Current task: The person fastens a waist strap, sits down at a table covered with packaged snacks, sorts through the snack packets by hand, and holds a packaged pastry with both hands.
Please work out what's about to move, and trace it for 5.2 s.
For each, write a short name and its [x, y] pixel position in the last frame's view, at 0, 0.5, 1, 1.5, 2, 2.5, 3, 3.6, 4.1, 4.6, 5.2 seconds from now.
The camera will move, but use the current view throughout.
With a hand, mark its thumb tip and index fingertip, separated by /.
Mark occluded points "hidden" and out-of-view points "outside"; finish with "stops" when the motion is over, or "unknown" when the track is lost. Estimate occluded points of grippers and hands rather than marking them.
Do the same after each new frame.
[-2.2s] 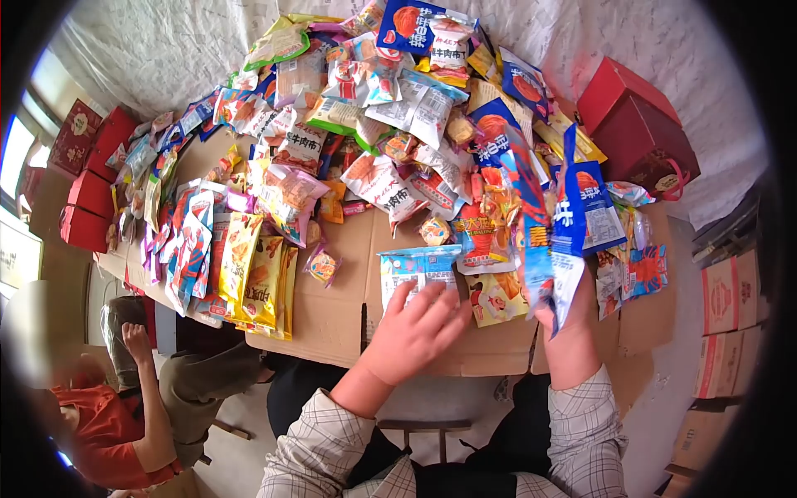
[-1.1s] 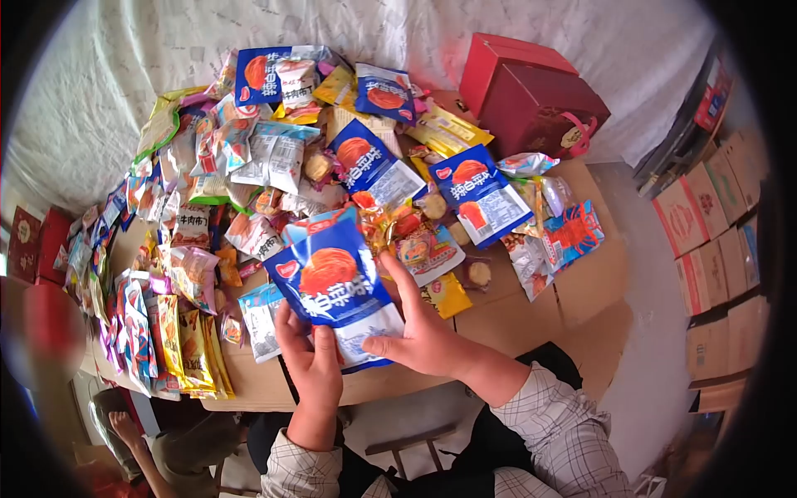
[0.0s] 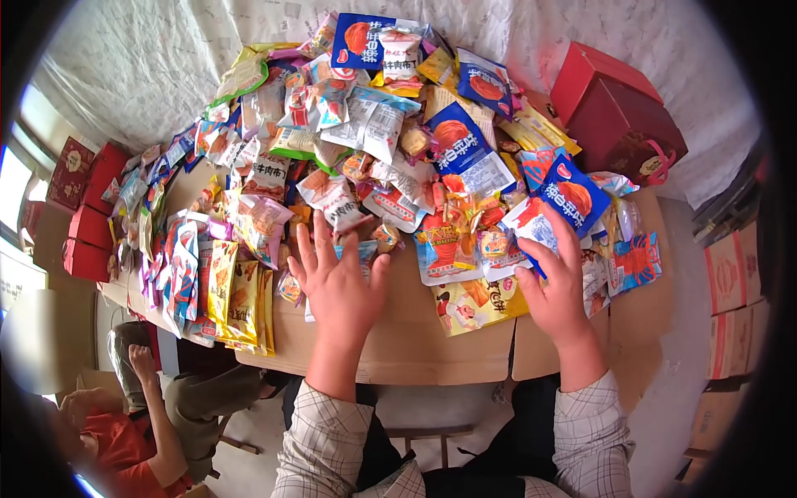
white and red beef snack packet: [333, 200] [333, 200] [446, 249] [415, 269] [391, 274] stops
pink clear snack bag: [259, 227] [259, 227] [259, 227] [259, 227] [259, 227] [257, 221] [250, 216] [380, 226] [375, 224] [375, 224] [354, 220]
left hand: [380, 260]/[348, 232] [373, 262]/[336, 235] [446, 338]/[443, 311] [418, 329]/[408, 319] [298, 266]/[264, 243] [306, 266]/[266, 238] [298, 261]/[270, 233] [380, 305]/[377, 261] [408, 317]/[389, 256] [419, 330]/[413, 270] [413, 320]/[406, 269]
right hand: [522, 267]/[525, 240] [492, 282]/[492, 253] [498, 277]/[471, 238] [436, 314]/[429, 272] [429, 322]/[435, 280] [437, 324]/[442, 286] [437, 324]/[442, 283] [429, 323]/[425, 287] [429, 313]/[424, 270] [436, 283]/[435, 237] [418, 278]/[418, 233]

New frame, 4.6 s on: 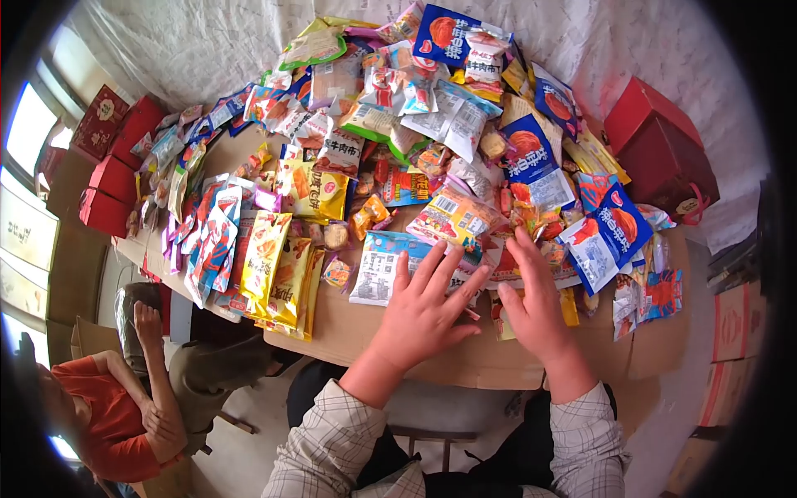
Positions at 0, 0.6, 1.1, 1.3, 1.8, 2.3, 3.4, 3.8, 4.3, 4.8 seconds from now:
pink clear snack bag: [456, 220] [431, 212] [406, 212] stops
white and red beef snack packet: [476, 176] [476, 176] [476, 176] [476, 176] [523, 189] [520, 252] [444, 287] stops
light blue and white snack bag: [452, 117] [452, 117] [452, 117] [452, 117] [452, 117] [452, 117] [501, 184] [530, 177] [596, 167] [596, 167]
left hand: [477, 330]/[486, 270] [471, 320]/[478, 268] [460, 331]/[472, 280] [450, 331]/[459, 279] [422, 340]/[429, 291] [423, 352]/[433, 297] [441, 340]/[456, 292] [424, 322]/[454, 293] [427, 328]/[447, 292] [444, 343]/[474, 308]
right hand: [503, 286]/[511, 240] [491, 279]/[496, 235] [488, 257]/[487, 227] [472, 225]/[481, 196] [562, 211]/[546, 194] [543, 272]/[539, 248] [521, 249]/[538, 205] [540, 237]/[556, 205] [550, 225]/[564, 188] [548, 199]/[563, 175]

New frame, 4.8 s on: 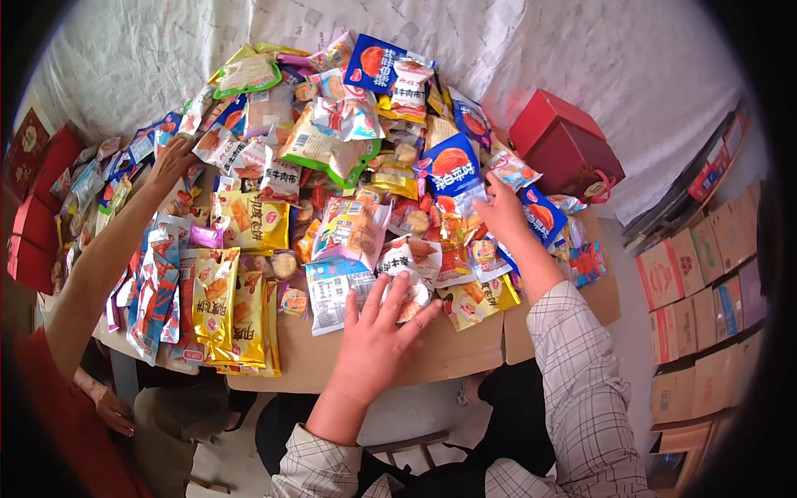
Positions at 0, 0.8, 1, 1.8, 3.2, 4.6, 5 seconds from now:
blue spicy cabbage snack packet: [457, 176] [528, 237] [519, 237] [514, 256] stops
green-edged snack pouch: [329, 149] [329, 149] [329, 149] [329, 149] [326, 139] [425, 311] [491, 363]
left hand: [416, 343]/[439, 304] [413, 358]/[431, 309] [412, 359]/[427, 308] [420, 359]/[436, 304] [418, 353]/[432, 299] [381, 346]/[393, 330] [425, 415]/[434, 400]
right hand: [473, 204]/[482, 182] [541, 255]/[538, 247] [546, 249]/[551, 232] [388, 171]/[388, 138] [322, 192]/[328, 177] [452, 328]/[448, 285] [520, 358]/[510, 341]

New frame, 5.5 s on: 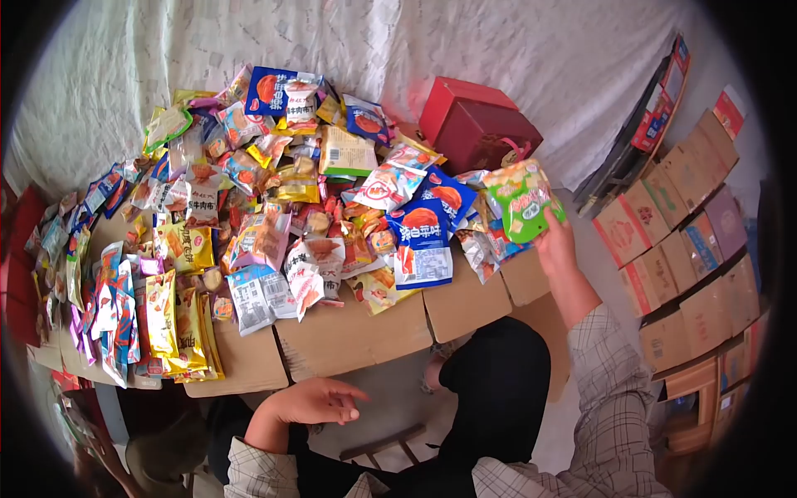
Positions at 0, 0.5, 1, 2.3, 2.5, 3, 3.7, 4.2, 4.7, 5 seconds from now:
green-edged snack pouch: [523, 199] [453, 180] stops
pair of yellow flatbread snack packets: [184, 247] [184, 247] [184, 247] [192, 240] [194, 237] [227, 204] [226, 236] [223, 275] [226, 291] [226, 291]
left hand: [356, 417]/[367, 402] [368, 411]/[377, 390] [352, 407]/[343, 370] [343, 399]/[333, 364] stops
right hand: [543, 207]/[540, 197] [486, 188]/[496, 171] [288, 242]/[269, 210] [193, 237]/[191, 193] [195, 225]/[191, 191] [230, 191]/[239, 159] [256, 207]/[237, 211] [260, 278]/[230, 257] [203, 268]/[191, 240] [198, 244]/[192, 220]

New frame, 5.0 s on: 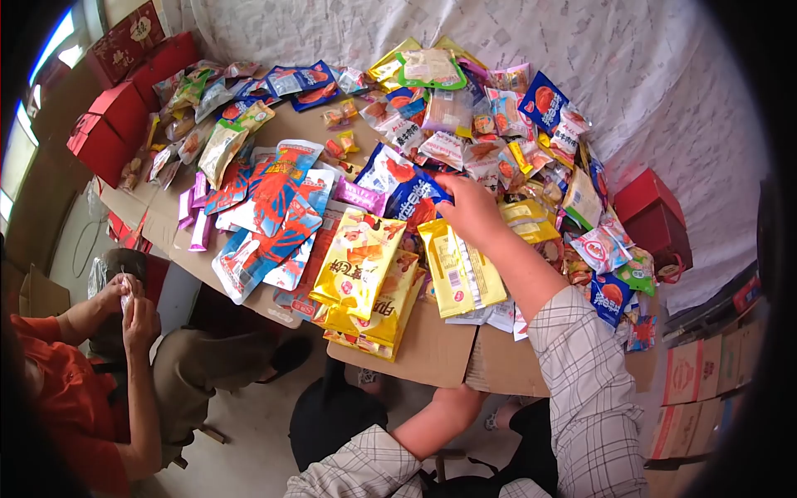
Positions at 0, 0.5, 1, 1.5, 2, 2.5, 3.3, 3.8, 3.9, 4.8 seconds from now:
blue spicy cabbage snack packet: [405, 184] [431, 230] stops
long red and blue snack pouch: hidden [425, 187] [415, 185] [457, 167] [688, 268] [648, 330] [643, 310] [644, 313] [644, 314] [646, 319]
left hand: [476, 410]/[490, 378] [478, 407]/[492, 375] [477, 405]/[490, 378] [478, 413]/[489, 383] [474, 408]/[488, 380] [468, 410]/[481, 377] [491, 385]/[486, 360] [497, 386]/[500, 362] [499, 388]/[502, 364] [512, 393]/[512, 373]
right hand: [438, 206]/[441, 178] [486, 227]/[488, 224] [440, 211]/[438, 172] [477, 170]/[469, 161] [696, 277]/[692, 265] [654, 344]/[654, 336] [646, 319]/[650, 309] [587, 273]/[584, 253] [575, 260]/[570, 241] [558, 225]/[557, 224]

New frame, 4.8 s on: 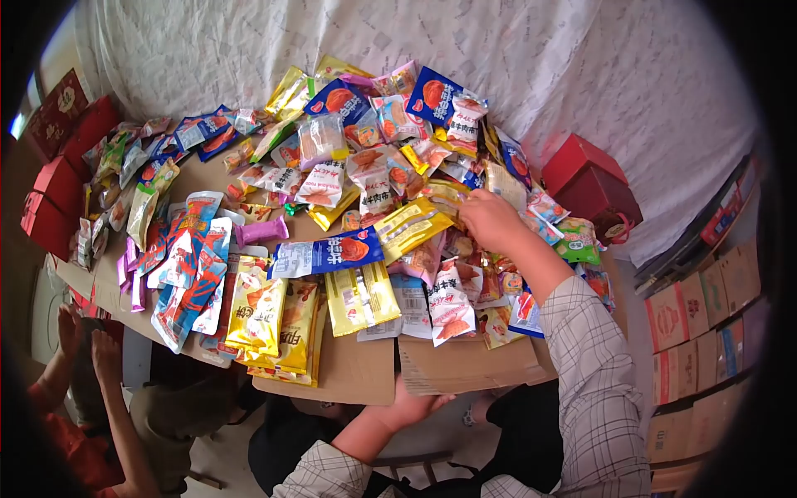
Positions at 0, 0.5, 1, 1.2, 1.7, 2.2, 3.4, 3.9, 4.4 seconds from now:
white beef snack packet with a small yellow snack: [425, 154] [422, 156] [461, 169] [475, 204] [471, 218] stops
dorayaki pastry in clear wrapper: hidden hidden hidden hidden hidden hidden [379, 180] [390, 175] [404, 161]
right hand: [466, 217]/[466, 216] [419, 177]/[416, 163] [487, 176]/[475, 177] [504, 216]/[502, 219] [468, 215]/[470, 189] [385, 196]/[396, 152] [381, 202]/[372, 176] [404, 170]/[403, 167] [423, 162]/[412, 156]

